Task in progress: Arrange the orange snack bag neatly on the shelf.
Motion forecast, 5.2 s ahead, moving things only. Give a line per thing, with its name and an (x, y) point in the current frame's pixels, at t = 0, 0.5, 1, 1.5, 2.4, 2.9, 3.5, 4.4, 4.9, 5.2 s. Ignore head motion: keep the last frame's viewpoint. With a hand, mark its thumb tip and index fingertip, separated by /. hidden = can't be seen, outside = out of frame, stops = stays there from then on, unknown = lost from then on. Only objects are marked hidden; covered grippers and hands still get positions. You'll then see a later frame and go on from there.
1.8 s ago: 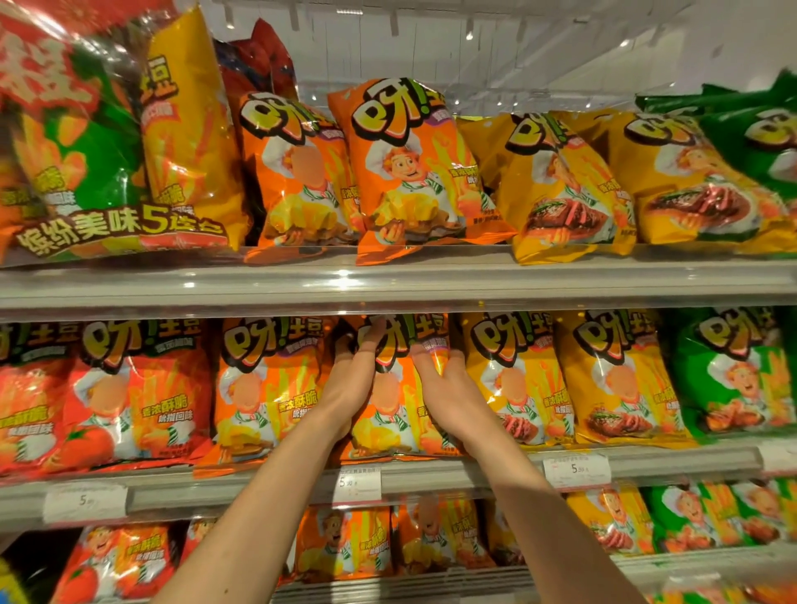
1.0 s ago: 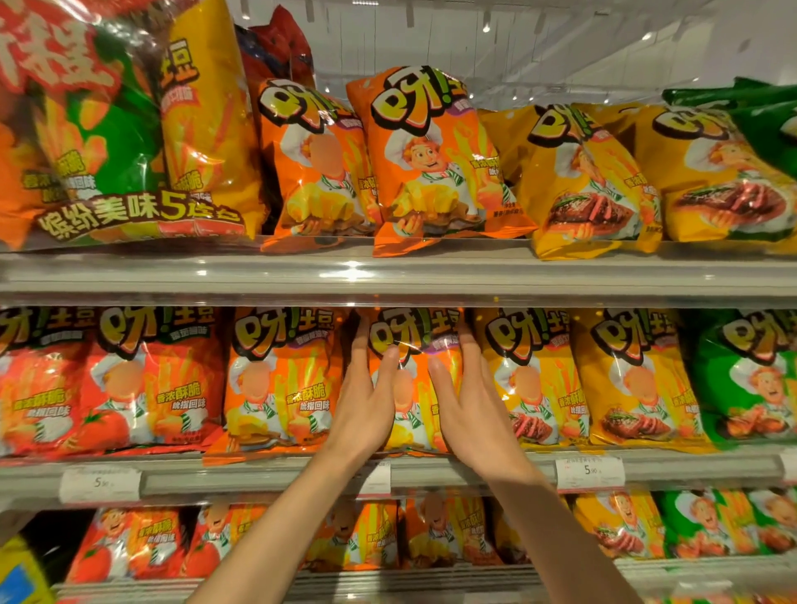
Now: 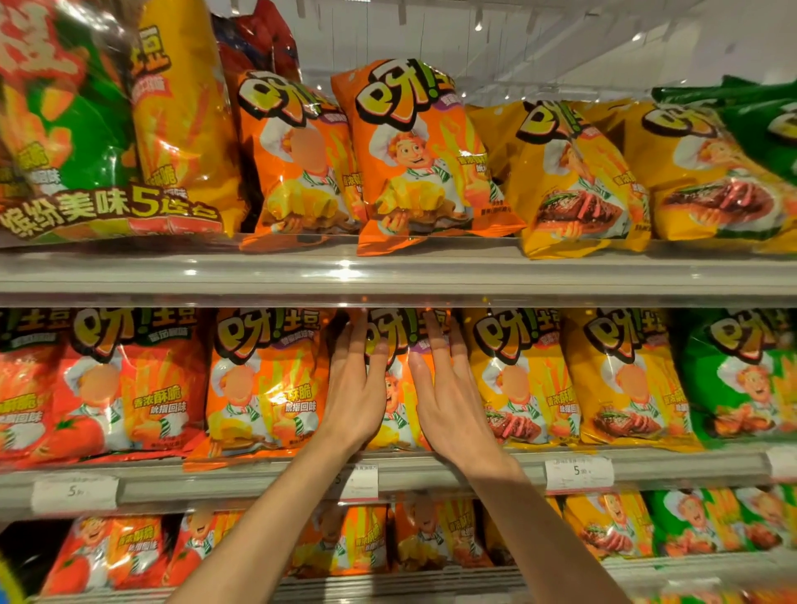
orange snack bag: (264, 382) (264, 382) (264, 382) (251, 380) (273, 380) (273, 382) (279, 385) (279, 380) (286, 381) (286, 379)
left hand: (379, 342)/(358, 307) (380, 367)/(360, 324) (264, 439)/(266, 414) (235, 376)/(221, 335) (247, 349)/(218, 335) (251, 341)/(226, 323) (246, 324)/(221, 308) (286, 364)/(239, 315) (286, 368)/(251, 327) (243, 395)/(229, 349)
right hand: (417, 364)/(415, 355) (436, 374)/(458, 328) (463, 450)/(458, 429) (298, 403)/(307, 377) (288, 350)/(337, 325) (291, 354)/(325, 335) (305, 325)/(344, 314) (363, 377)/(399, 344) (357, 379)/(393, 339) (342, 400)/(351, 375)

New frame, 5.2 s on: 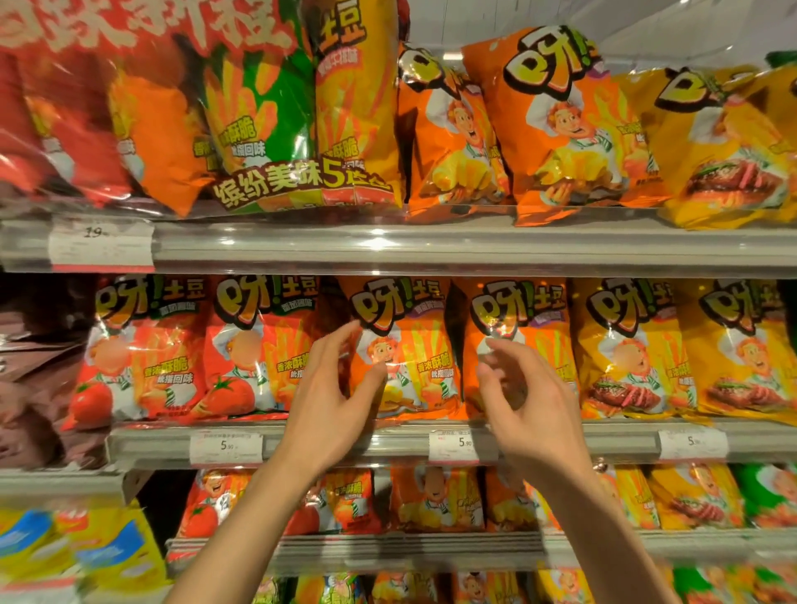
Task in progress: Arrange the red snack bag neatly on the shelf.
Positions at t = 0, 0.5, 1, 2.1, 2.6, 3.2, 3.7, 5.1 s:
red snack bag: (259, 347) (259, 347) (259, 347) (265, 351) (262, 353) (272, 354) (275, 356) (287, 350)
left hand: (382, 362)/(360, 320) (223, 425)/(225, 403) (192, 389)/(192, 358) (237, 321)/(210, 317) (230, 312)/(202, 323) (241, 299)/(229, 321) (224, 275)/(258, 303) (257, 322)/(238, 294)
right hand: (484, 367)/(485, 345) (389, 480)/(395, 471) (326, 430)/(321, 420) (274, 323)/(336, 313) (248, 319)/(322, 315) (268, 308)/(327, 311) (278, 310)/(327, 308) (355, 342)/(388, 322)

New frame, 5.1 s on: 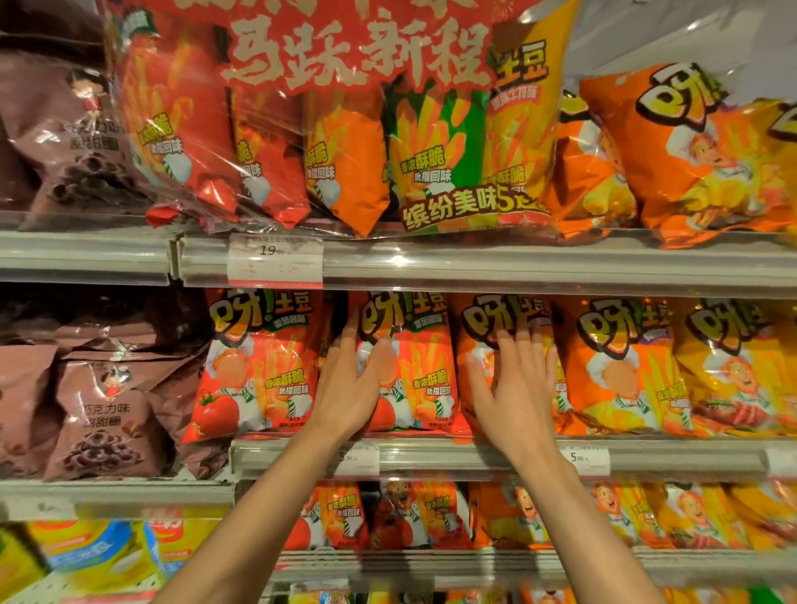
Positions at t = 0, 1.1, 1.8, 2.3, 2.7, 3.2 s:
red snack bag: (405, 364) (388, 367) stops
left hand: (386, 336)/(352, 309) (232, 369)/(225, 329) (244, 334)/(211, 307) (238, 326)/(218, 312) (235, 355)/(223, 315) (249, 361)/(242, 319)
right hand: (475, 357)/(497, 338) (280, 367)/(318, 343) (292, 349)/(338, 329) (296, 336)/(321, 335) (290, 363)/(307, 328) (283, 390)/(300, 342)

